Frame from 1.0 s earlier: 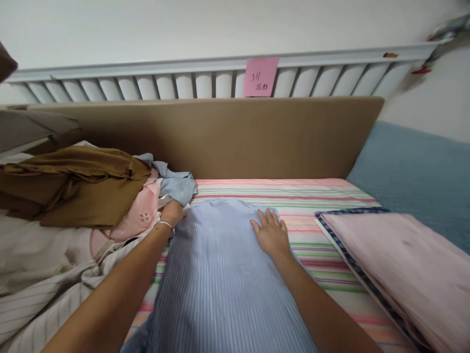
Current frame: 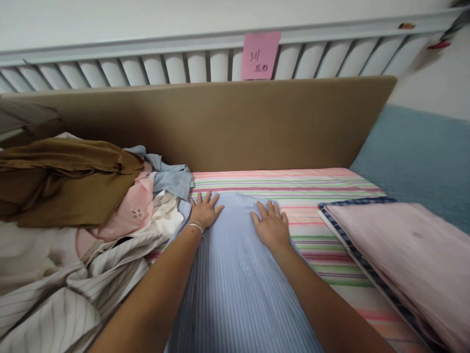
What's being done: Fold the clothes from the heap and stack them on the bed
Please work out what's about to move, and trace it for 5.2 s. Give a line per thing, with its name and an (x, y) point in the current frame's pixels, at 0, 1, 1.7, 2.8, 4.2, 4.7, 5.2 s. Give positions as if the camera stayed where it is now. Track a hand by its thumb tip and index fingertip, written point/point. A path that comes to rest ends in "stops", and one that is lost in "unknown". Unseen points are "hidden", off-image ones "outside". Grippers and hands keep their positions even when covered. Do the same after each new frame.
light blue striped shirt: (236, 284) outside outside outside (217, 337) outside outside
left hand: (223, 206)/(218, 194) outside unknown
right hand: (253, 214)/(259, 203) outside outside unknown

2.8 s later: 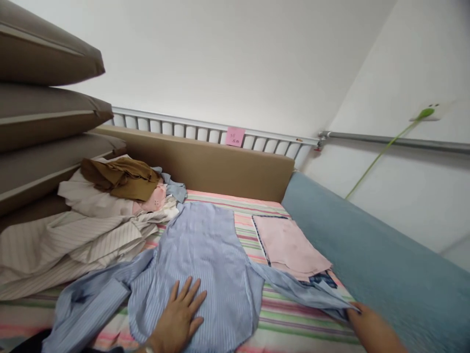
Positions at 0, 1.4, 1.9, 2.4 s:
light blue striped shirt: (202, 275) (191, 250) (181, 264) (187, 275)
left hand: (199, 319)/(208, 294) (154, 231)/(160, 224) (143, 229)/(149, 225) (165, 205)/(167, 202)
right hand: (349, 304)/(342, 304) (224, 213)/(227, 213) (218, 227)/(219, 224) (243, 318)/(241, 296)

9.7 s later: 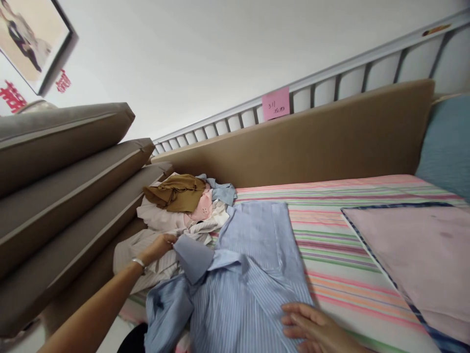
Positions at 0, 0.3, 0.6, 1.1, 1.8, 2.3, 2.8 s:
light blue striped shirt: (248, 284) (247, 287) (249, 288) (252, 284) (247, 281) (250, 279) (257, 268)
left hand: (178, 247)/(180, 249) (180, 264)/(187, 261) (184, 237)/(180, 243) (212, 196)/(205, 197) (189, 216)/(196, 214) (191, 216)/(191, 215) (248, 188)/(246, 186)
right hand: (289, 307)/(282, 310) (290, 309)/(282, 310) (285, 314)/(282, 312) (287, 334)/(280, 320) (298, 323)/(291, 328) (297, 327)/(295, 328) (303, 335)/(289, 328)

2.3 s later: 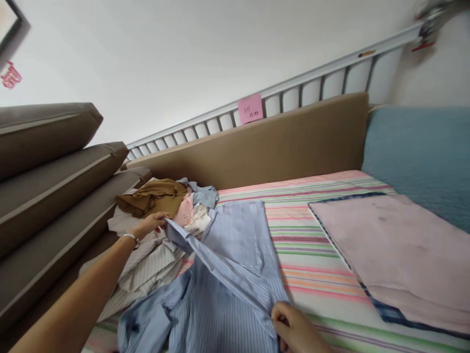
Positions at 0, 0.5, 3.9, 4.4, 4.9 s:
light blue striped shirt: (229, 282) (236, 269) (244, 264) (242, 260) (243, 266)
left hand: (169, 223)/(169, 223) (226, 190)/(224, 189) (261, 209)/(253, 207) (248, 203)/(246, 201) (265, 212)/(261, 211)

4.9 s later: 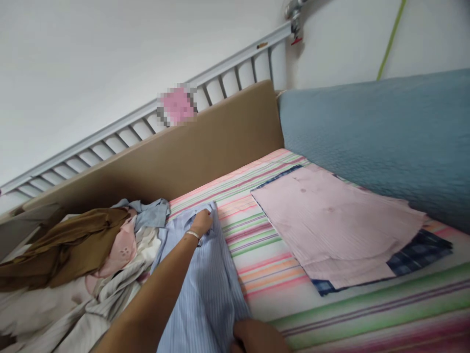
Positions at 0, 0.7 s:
light blue striped shirt: (202, 289) outside
left hand: (215, 215)/(212, 215) outside

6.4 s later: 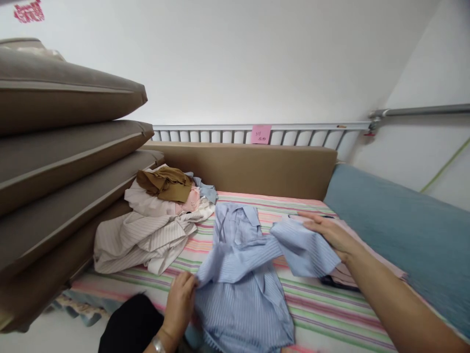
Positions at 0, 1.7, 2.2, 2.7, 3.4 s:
light blue striped shirt: (242, 275) (235, 246) (233, 246) (237, 253) (244, 273)
right hand: (301, 227)/(295, 218) (229, 208)/(229, 203) (220, 210)/(221, 205) (226, 215)/(226, 212) (300, 295)/(307, 280)

